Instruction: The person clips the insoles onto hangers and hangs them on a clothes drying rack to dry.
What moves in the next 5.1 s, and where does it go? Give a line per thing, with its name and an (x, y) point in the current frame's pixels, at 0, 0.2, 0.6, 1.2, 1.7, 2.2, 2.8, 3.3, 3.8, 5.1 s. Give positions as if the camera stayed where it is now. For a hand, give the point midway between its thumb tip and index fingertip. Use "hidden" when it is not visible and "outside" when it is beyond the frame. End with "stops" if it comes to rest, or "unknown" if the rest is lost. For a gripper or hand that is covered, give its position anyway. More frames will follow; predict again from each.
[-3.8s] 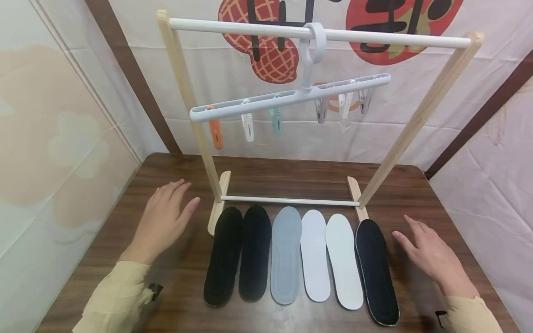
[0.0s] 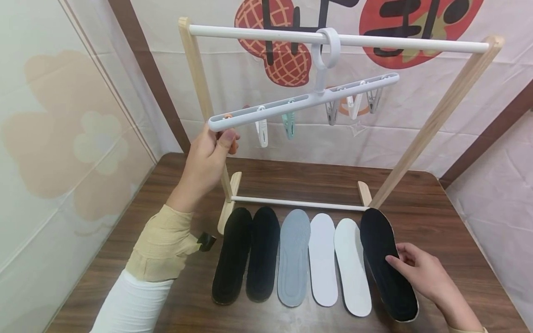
black insole with white edge: (386, 264) (384, 263) (377, 260) (357, 257) (344, 254) (326, 249) (300, 243) (284, 236) (271, 225) (256, 211)
right hand: (378, 253) (375, 255) (369, 255) (348, 251) (338, 252) (320, 248) (297, 243) (284, 237) (270, 228) (256, 216)

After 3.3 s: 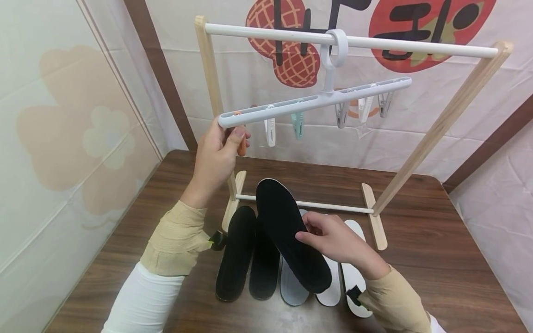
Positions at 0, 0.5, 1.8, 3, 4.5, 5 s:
black insole with white edge: (290, 235) (277, 224) (263, 209) (258, 207) (256, 209) (256, 210)
right hand: (290, 235) (276, 226) (263, 214) (258, 210) stops

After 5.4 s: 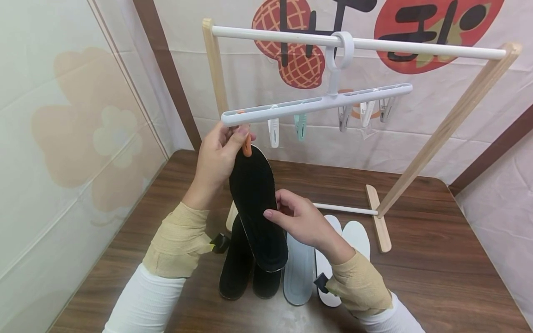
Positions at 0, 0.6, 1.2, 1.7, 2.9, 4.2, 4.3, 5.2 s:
black insole with white edge: (257, 207) (256, 200) (256, 196) (253, 191) (247, 183) (252, 186) stops
left hand: (237, 122) (238, 123) (237, 122) (237, 122) (236, 124) (237, 130) (236, 130) (232, 138)
right hand: (258, 212) (256, 209) (259, 208) (260, 206) (270, 211) (307, 223) (313, 225) (332, 234)

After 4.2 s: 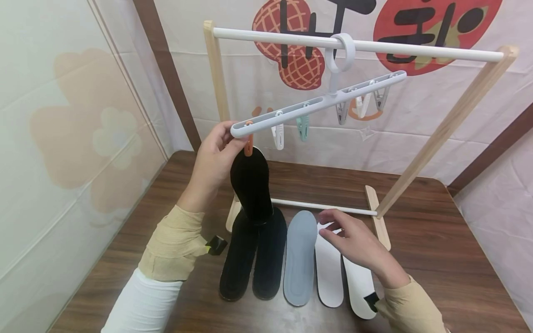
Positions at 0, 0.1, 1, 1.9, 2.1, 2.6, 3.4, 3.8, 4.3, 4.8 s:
left hand: (237, 131) (237, 131) (232, 138) (225, 155) (224, 157) (230, 164) (248, 168) (255, 167) (264, 159) (268, 152)
right hand: (307, 224) (313, 225) (332, 235) (341, 245) (343, 247) (346, 251) (352, 255) (352, 263) stops

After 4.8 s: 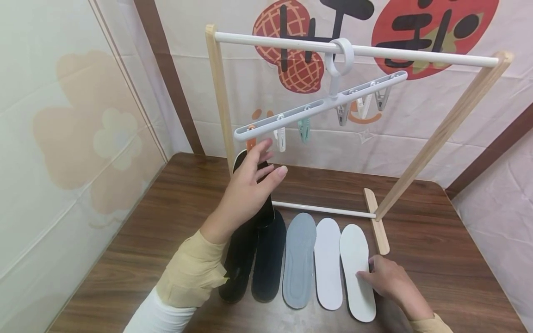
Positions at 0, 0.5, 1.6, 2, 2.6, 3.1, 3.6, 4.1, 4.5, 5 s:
white textured insole: (357, 272) (357, 270) (358, 268) (357, 268) (356, 266) (355, 265) (353, 264) (351, 262) (346, 259) (339, 254)
left hand: (268, 154) (269, 145) (271, 128) (270, 123) (270, 122) (277, 126) (267, 121) (270, 122) (267, 121) (266, 120)
right hand: (352, 270) (354, 266) (354, 266) (354, 266) (352, 264) (351, 263) (349, 261) (346, 258) (341, 255) (334, 251)

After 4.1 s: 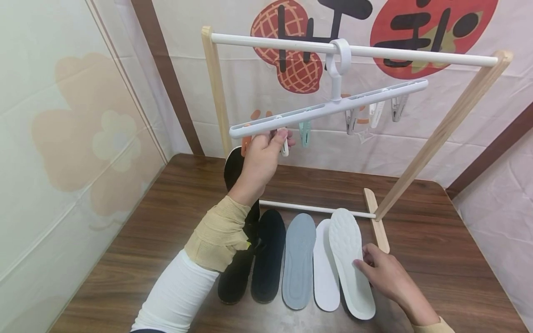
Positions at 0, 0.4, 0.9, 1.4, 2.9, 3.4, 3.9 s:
white textured insole: (351, 264) (346, 260) (338, 256) (333, 252) (314, 234) (309, 232) (304, 227)
right hand: (345, 259) (341, 256) (333, 252) (329, 247) (311, 233) (307, 231) (303, 228)

